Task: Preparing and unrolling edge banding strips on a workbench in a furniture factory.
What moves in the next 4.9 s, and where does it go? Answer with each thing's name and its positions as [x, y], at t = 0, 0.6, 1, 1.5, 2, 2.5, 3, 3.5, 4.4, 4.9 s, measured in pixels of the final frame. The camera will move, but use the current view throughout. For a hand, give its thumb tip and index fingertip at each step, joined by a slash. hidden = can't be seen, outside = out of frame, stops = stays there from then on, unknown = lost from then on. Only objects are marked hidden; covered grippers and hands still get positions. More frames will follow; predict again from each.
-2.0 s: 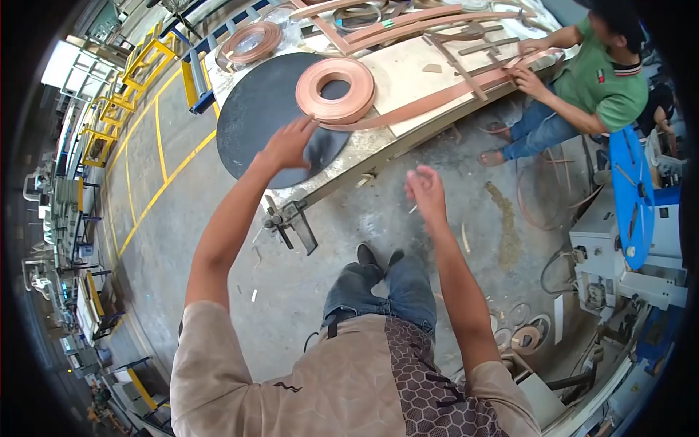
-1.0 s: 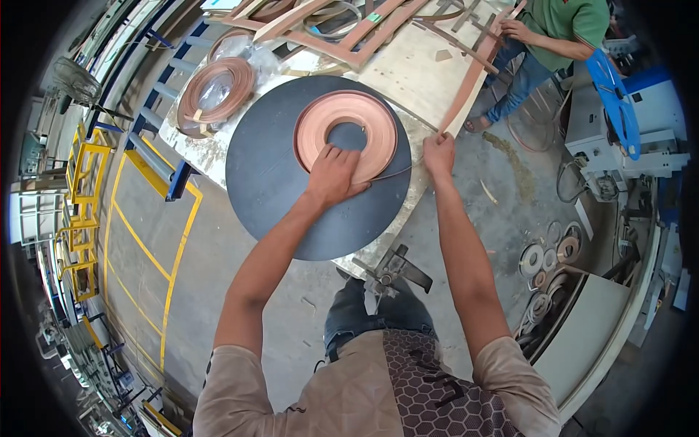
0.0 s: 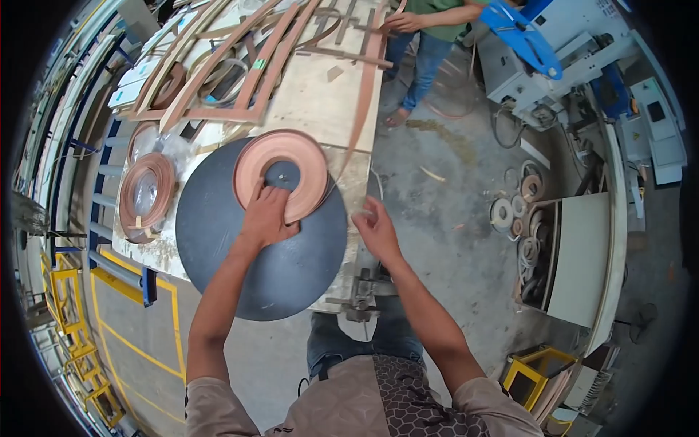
left hand: [297, 224]/[288, 194] [309, 214]/[276, 196] [307, 214]/[273, 194] [312, 216]/[280, 201] [315, 215]/[287, 203] [318, 226]/[286, 214] [313, 231]/[285, 216] [316, 230]/[285, 215] [320, 225]/[285, 217] [320, 223]/[292, 209]
right hand: [355, 215]/[370, 198] [444, 286]/[443, 273] [460, 273]/[460, 258] [453, 240]/[446, 230] [396, 164]/[390, 151] [375, 123]/[383, 120] [364, 116]/[370, 113] [364, 114]/[368, 117] [365, 111]/[371, 115] [377, 104]/[380, 113]

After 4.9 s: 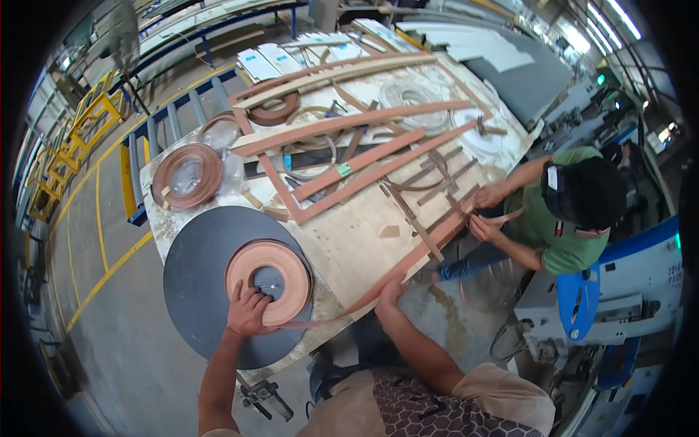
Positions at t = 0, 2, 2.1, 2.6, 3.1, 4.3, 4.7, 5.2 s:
salmon-pink edge banding roll with loose end: [268, 282] [244, 286] [267, 273] stops

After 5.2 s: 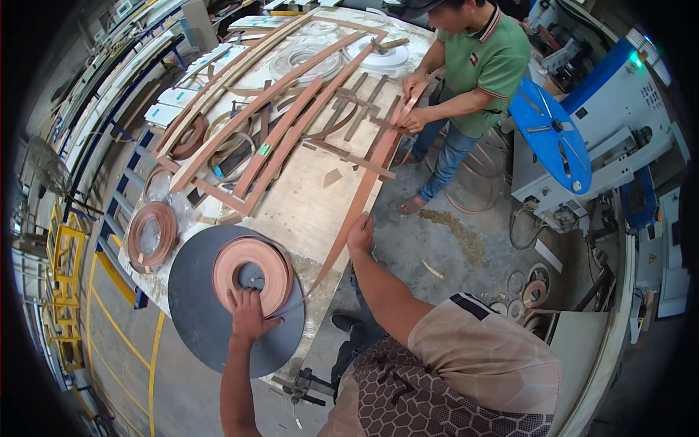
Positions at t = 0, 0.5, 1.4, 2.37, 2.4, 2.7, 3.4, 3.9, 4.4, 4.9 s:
left hand: [280, 322]/[257, 292] [281, 323]/[257, 292] [281, 322]/[257, 291] [267, 327]/[256, 295] [267, 327]/[257, 295] [264, 329]/[255, 296] [263, 325]/[256, 290] [261, 324]/[254, 292] [256, 327]/[247, 296] [254, 326]/[248, 294]

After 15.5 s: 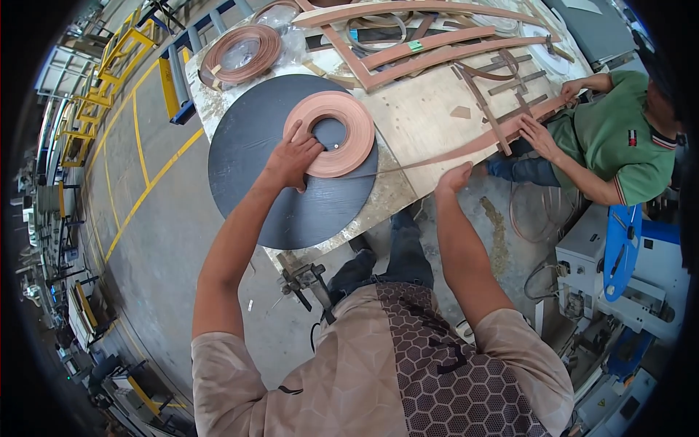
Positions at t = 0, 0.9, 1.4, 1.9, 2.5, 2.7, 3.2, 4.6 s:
salmon-pink edge banding roll with loose end: [329, 133] [329, 133] [328, 132] [322, 137] [320, 140] [355, 120] [328, 132] [315, 135]
right hand: [473, 162]/[468, 161] [474, 162]/[469, 162] [472, 163]/[469, 163] [471, 162]/[468, 162] [459, 159]/[455, 159] [471, 165]/[469, 162] [465, 162]/[464, 161] [460, 159]/[458, 159]

